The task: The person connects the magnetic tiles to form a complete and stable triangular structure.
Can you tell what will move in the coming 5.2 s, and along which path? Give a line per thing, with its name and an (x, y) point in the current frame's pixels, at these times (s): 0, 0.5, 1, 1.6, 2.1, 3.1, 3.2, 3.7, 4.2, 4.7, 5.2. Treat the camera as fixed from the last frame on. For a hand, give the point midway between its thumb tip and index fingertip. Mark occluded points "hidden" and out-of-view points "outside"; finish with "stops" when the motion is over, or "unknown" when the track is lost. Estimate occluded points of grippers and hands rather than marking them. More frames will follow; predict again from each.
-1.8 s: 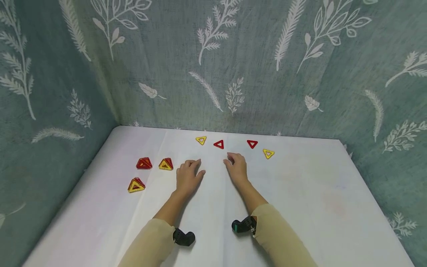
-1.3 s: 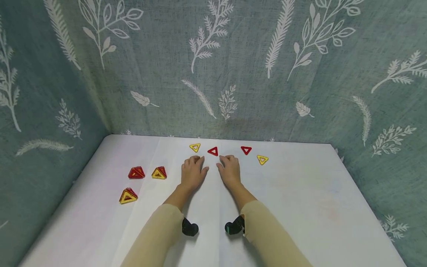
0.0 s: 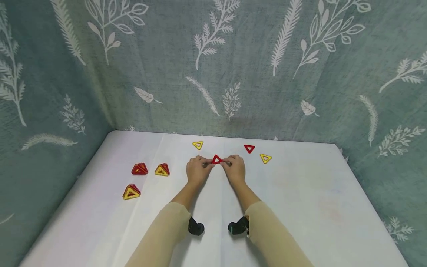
red triangular magnetic tile: (216, 160) (216, 165) (217, 172) (220, 182) (223, 188) stops
yellow triangular magnetic tile: (266, 158) (266, 158) (266, 158) (266, 158) (266, 158) (266, 158) (266, 158) (266, 158) (266, 158) (263, 158) (253, 167)
left hand: (207, 162) (207, 168) (208, 174) (211, 185) (214, 189) stops
right hand: (216, 161) (216, 167) (216, 173) (219, 184) (221, 191) (229, 184) (232, 183) (256, 171) (267, 162) (258, 159) (250, 167)

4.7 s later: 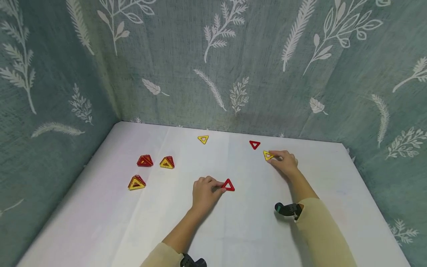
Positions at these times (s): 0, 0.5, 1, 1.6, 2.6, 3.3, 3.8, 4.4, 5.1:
yellow triangular magnetic tile: (268, 155) (258, 164) (247, 176) (237, 183) stops
red triangular magnetic tile: (255, 145) (255, 145) (255, 145) (255, 145) (255, 145) (255, 145) (255, 144) (254, 145) (247, 154)
right hand: (263, 155) (255, 163) (244, 175) (234, 181) (246, 167) (256, 149) (253, 144) (249, 146) (243, 155)

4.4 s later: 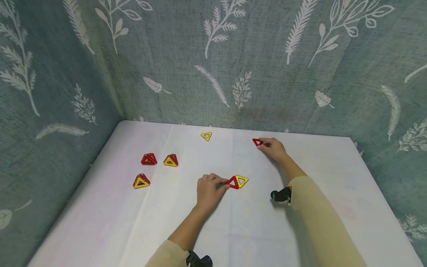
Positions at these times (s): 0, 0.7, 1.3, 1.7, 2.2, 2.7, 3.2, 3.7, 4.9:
red triangular magnetic tile: (233, 183) (233, 182) (233, 180) (233, 179) (232, 177) (234, 176) (234, 176) (233, 175) (238, 174)
red triangular magnetic tile: (258, 142) (251, 151) (247, 159) (248, 163) (247, 171) (249, 177) (249, 178) (249, 179) (246, 187)
right hand: (253, 143) (247, 151) (243, 159) (244, 162) (245, 169) (246, 176) (241, 178) (240, 179) (242, 188)

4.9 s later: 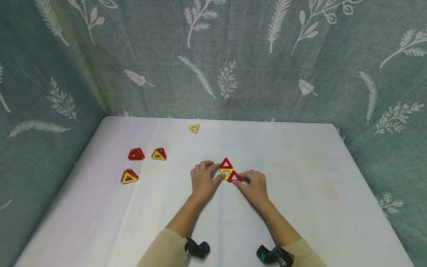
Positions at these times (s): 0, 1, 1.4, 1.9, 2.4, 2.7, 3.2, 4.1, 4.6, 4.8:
yellow triangular magnetic tile: (194, 128) (194, 128) (194, 128) (194, 128) (195, 130) (196, 132) (197, 137) (197, 152) (199, 163) (202, 165)
left hand: (217, 169) (194, 151) (189, 140) (187, 132) (190, 129) (192, 132) (192, 138) (192, 153) (195, 164) (195, 166)

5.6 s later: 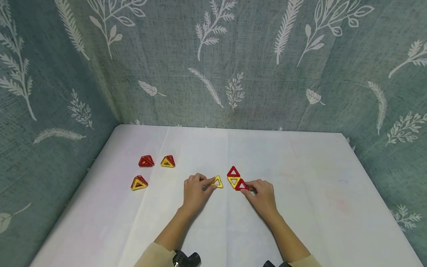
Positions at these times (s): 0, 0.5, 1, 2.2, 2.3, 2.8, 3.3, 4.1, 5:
yellow triangular magnetic tile: (218, 182) (223, 186) (226, 185) (224, 182) (224, 181) (224, 183) (224, 185) (229, 189) (230, 189)
left hand: (210, 182) (217, 186) (219, 186) (220, 182) stops

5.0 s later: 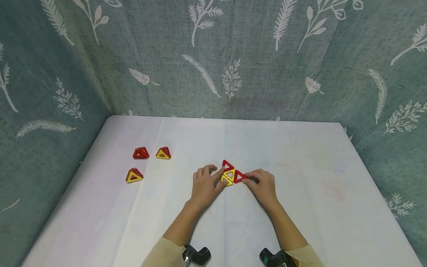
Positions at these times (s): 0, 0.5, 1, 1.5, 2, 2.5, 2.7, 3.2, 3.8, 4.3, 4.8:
red triangular magnetic tile: (227, 166) (227, 166) (227, 166) (226, 166) (227, 166) (227, 166) (228, 166) (230, 165) (233, 164) (236, 167) (240, 171)
yellow triangular magnetic tile: (227, 181) (227, 181) (227, 181) (226, 181) (225, 182) (226, 181) (226, 181) (227, 177) (230, 176) (230, 174) (229, 172)
right hand: (238, 177) (235, 176) (230, 174) (229, 173) (229, 173) (230, 173) (229, 173) (230, 173) (230, 173) (231, 176) (235, 172)

